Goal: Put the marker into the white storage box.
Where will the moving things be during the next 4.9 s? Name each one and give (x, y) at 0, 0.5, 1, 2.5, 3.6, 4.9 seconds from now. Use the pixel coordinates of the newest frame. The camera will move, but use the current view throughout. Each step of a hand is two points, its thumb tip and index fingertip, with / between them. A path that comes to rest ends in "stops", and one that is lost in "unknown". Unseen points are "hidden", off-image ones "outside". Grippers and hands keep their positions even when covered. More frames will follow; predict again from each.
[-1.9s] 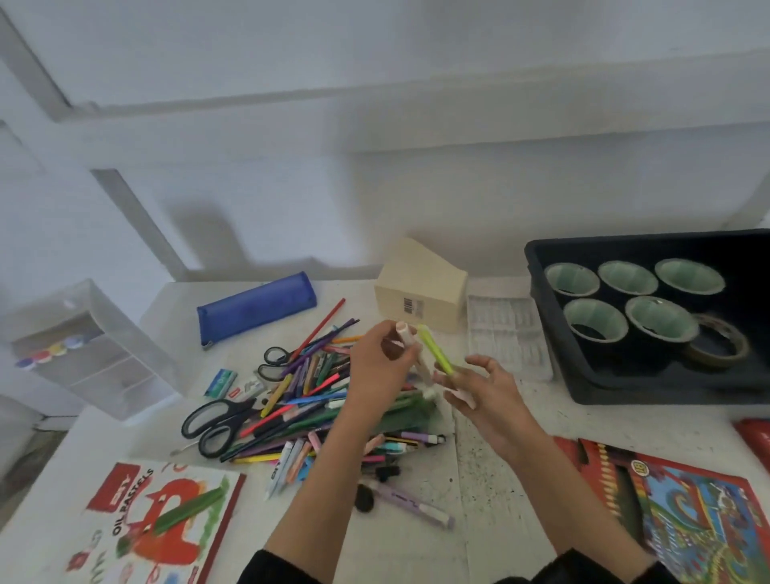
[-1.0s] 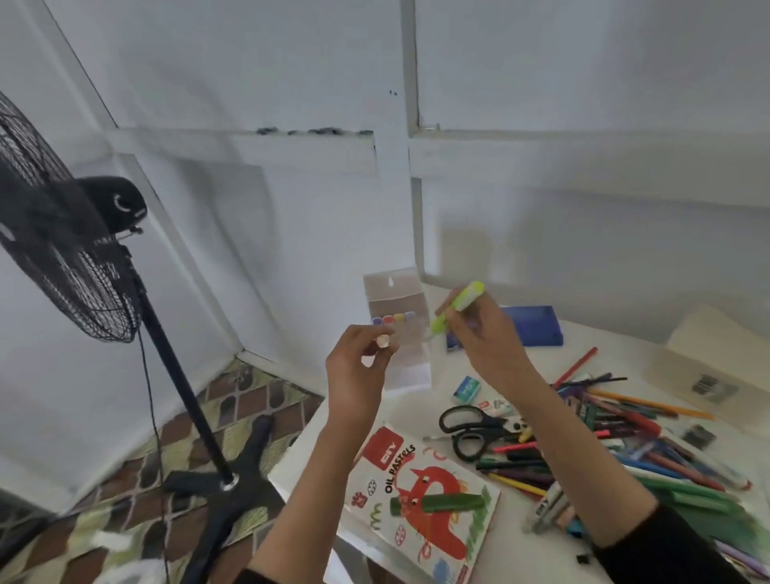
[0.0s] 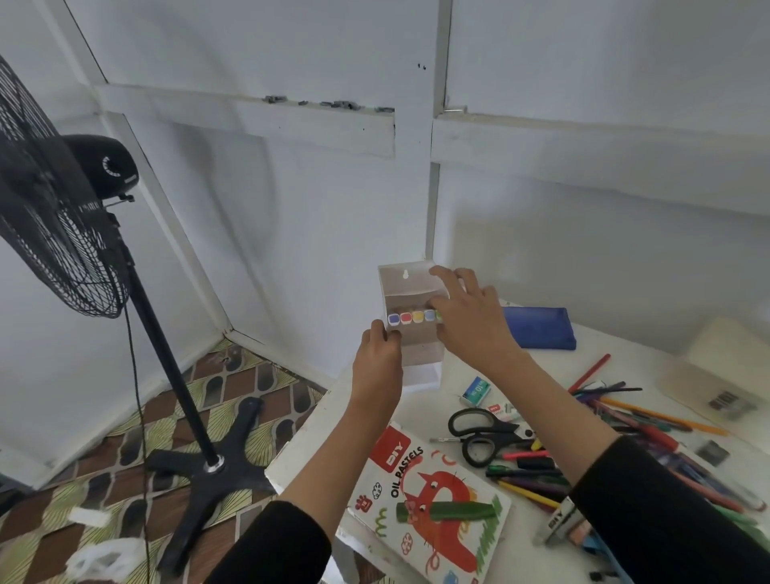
pale lilac marker: outside outside outside outside outside (767, 498)
left hand: (397, 368)/(396, 340) (423, 381)/(434, 356) (628, 512)/(624, 520) (721, 528)/(715, 509) outside/(764, 514) (725, 423)/(728, 404)
right hand: (436, 316)/(428, 300) (481, 349)/(475, 315) outside outside outside outside

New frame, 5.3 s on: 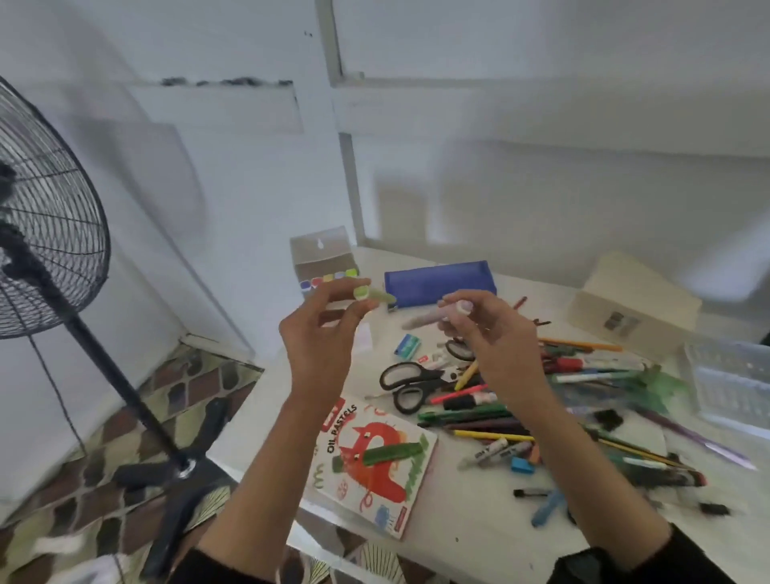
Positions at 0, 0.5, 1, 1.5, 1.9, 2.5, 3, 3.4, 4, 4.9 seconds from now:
pale lilac marker: (436, 315) (335, 307) stops
light green marker: (374, 295) (341, 304) (319, 311) stops
left hand: (370, 300)/(366, 283) (323, 316)/(323, 299) (317, 307)/(315, 287) (329, 347)/(329, 316) (463, 384)/(469, 392) (538, 403)/(541, 400) (554, 428)/(540, 410) (485, 354)/(493, 351) (482, 350)/(492, 348) (542, 383)/(538, 371)
right hand: (450, 310)/(447, 301) (331, 308)/(319, 295) (331, 302)/(329, 296) (359, 322)/(349, 299) (578, 385)/(556, 367) (622, 435)/(614, 419) (634, 452)/(632, 443) (595, 410)/(584, 412) (532, 405)/(520, 394) (645, 377)/(655, 372)

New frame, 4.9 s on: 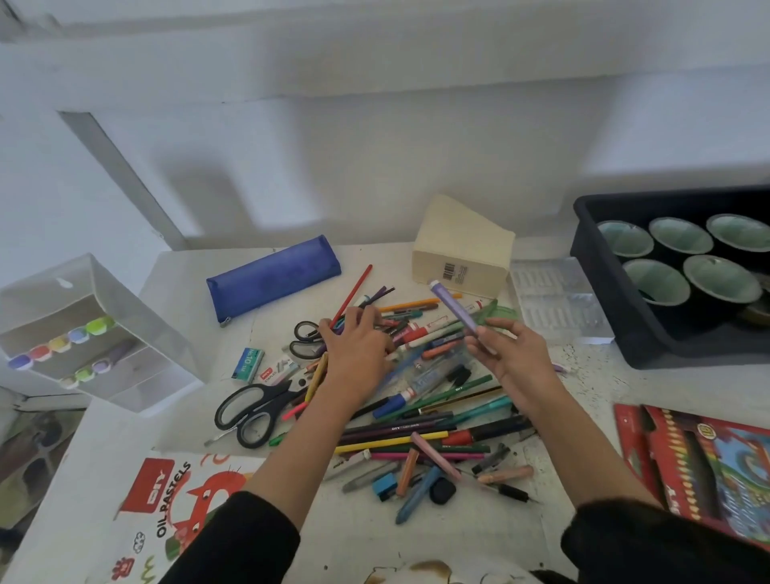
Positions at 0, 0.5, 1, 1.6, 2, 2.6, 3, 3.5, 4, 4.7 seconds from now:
purple marker: (456, 309) (467, 323) (399, 354) (141, 346) (133, 367) (144, 355) (140, 352) (135, 348) stops
teal marker: hidden hidden (286, 363) (72, 397) (99, 370) (119, 362) stops
pink marker: hidden hidden hidden hidden hidden hidden hidden hidden (409, 336) (391, 346)
left hand: (395, 359)/(392, 346) (402, 343)/(395, 343) (299, 356)/(286, 347) (87, 406)/(60, 400) (106, 371)/(95, 361) (116, 356)/(111, 342) (97, 353)/(109, 331) (156, 378)/(180, 375) (326, 307)/(336, 314) (366, 306)/(354, 304)
right hand: (476, 330)/(483, 322) (468, 346)/(447, 324) (398, 335)/(378, 340) (143, 341)/(122, 331) (134, 376)/(114, 359) (157, 367)/(141, 352) (141, 341)/(125, 327) (202, 360)/(176, 318) (418, 320)/(420, 317) (407, 338)/(405, 323)

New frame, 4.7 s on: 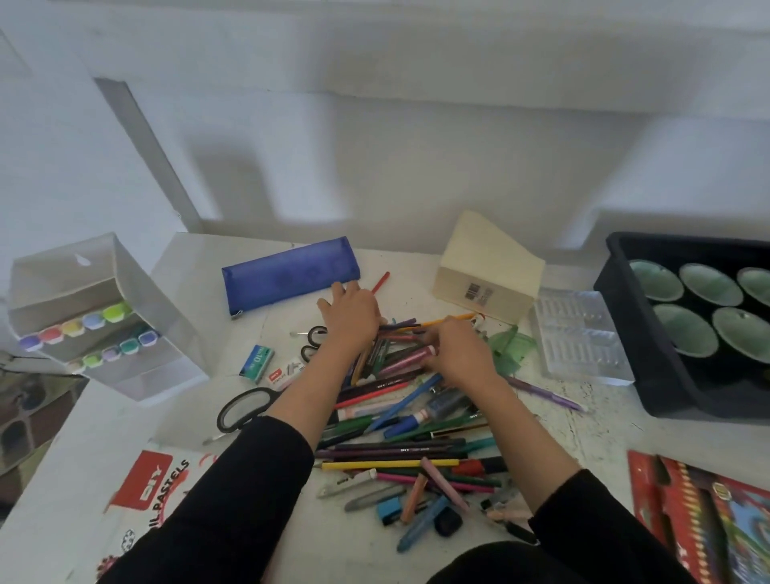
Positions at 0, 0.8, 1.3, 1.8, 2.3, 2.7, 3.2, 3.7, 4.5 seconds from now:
pink marker: (407, 361) (475, 343) (404, 354) (205, 378) (116, 401) (136, 377) (130, 376) stops
blue marker: hidden (396, 312) (306, 335) (109, 408) (100, 408) (114, 385) (116, 382) (106, 386) (106, 386)
left hand: (383, 316)/(371, 312) (390, 307)/(386, 304) (305, 318)/(298, 299) (128, 405)/(105, 396) (116, 414)/(104, 400) (117, 388)/(108, 374) (119, 384)/(104, 363) (184, 419)/(186, 407) (246, 442)/(254, 409)
right hand: (423, 356)/(423, 340) (491, 334)/(495, 325) (430, 327)/(424, 323) (231, 365)/(228, 362) (119, 409)/(117, 398) (119, 383)/(112, 364) (136, 392)/(122, 360) (309, 364)/(306, 363) (292, 377)/(288, 367)

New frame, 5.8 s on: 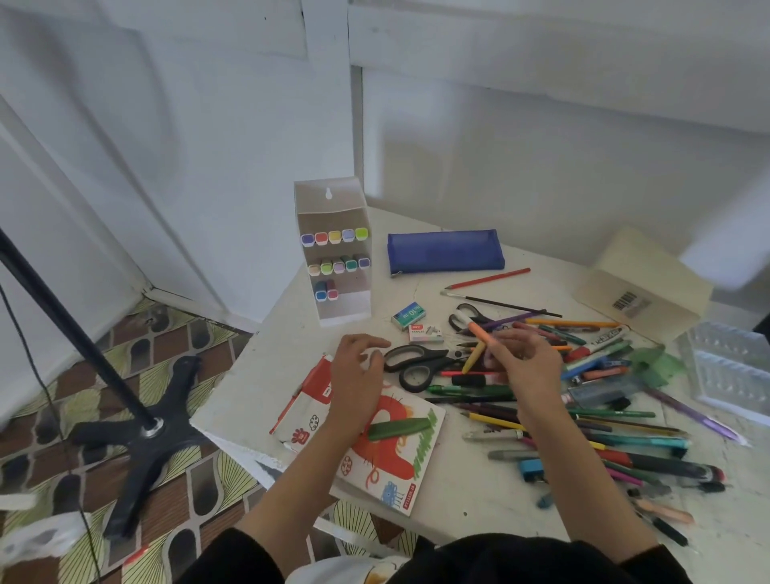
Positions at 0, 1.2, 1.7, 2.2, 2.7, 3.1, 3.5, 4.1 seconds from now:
orange marker: (481, 334) (345, 294) stops
blue-green eraser: (408, 315) (408, 315) (408, 315) (396, 321) (384, 327) (343, 322) (332, 312) hidden
white and red eraser: (425, 334) (425, 334) (424, 332) (433, 332) (427, 322) (367, 311) (356, 311) hidden
left hand: (374, 349)/(389, 345) (318, 268)/(315, 216) (367, 313)/(382, 301) (398, 327)/(423, 291) (394, 337)/(382, 301) (350, 325)/(341, 303) (331, 335)/(334, 314) (329, 330)/(341, 301)
right hand: (491, 341)/(498, 333) (343, 295)/(336, 280) (434, 325)/(423, 315) (436, 338)/(430, 319) (428, 331)/(426, 309) (363, 310)/(364, 299) (353, 315)/(356, 305) (370, 321)/(365, 314)

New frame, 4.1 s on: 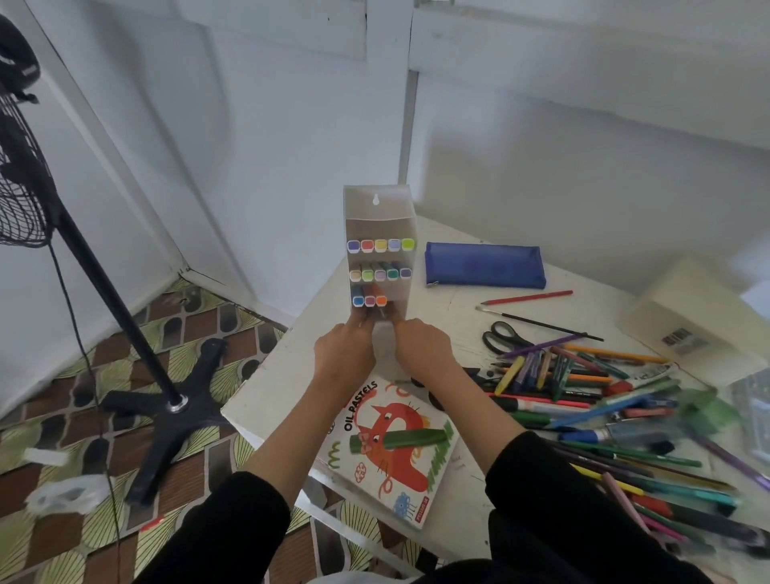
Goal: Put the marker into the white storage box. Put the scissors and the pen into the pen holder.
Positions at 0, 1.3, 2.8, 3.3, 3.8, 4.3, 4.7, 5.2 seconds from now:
cream pen holder: (695, 323) (746, 321) (679, 301) stops
large black scissors: (441, 383) (441, 383) (441, 383) (441, 383) (452, 379) (469, 333) (533, 259) (740, 170)
small black scissors: (507, 340) (507, 340) (507, 340) (507, 340) (489, 340) (517, 298) (631, 248) outside
left hand: (361, 334)/(376, 306) (724, 315)/(696, 280) (663, 285)/(637, 260) (453, 358)/(455, 338) (460, 406)/(450, 350) (478, 349)/(479, 273) (578, 280)/(562, 194) outside
right hand: (403, 330)/(398, 322) (752, 326)/(750, 337) (683, 350)/(675, 331) (551, 345)/(539, 340) (488, 342)/(491, 321) (513, 273)/(527, 256) (640, 225)/(660, 200) outside

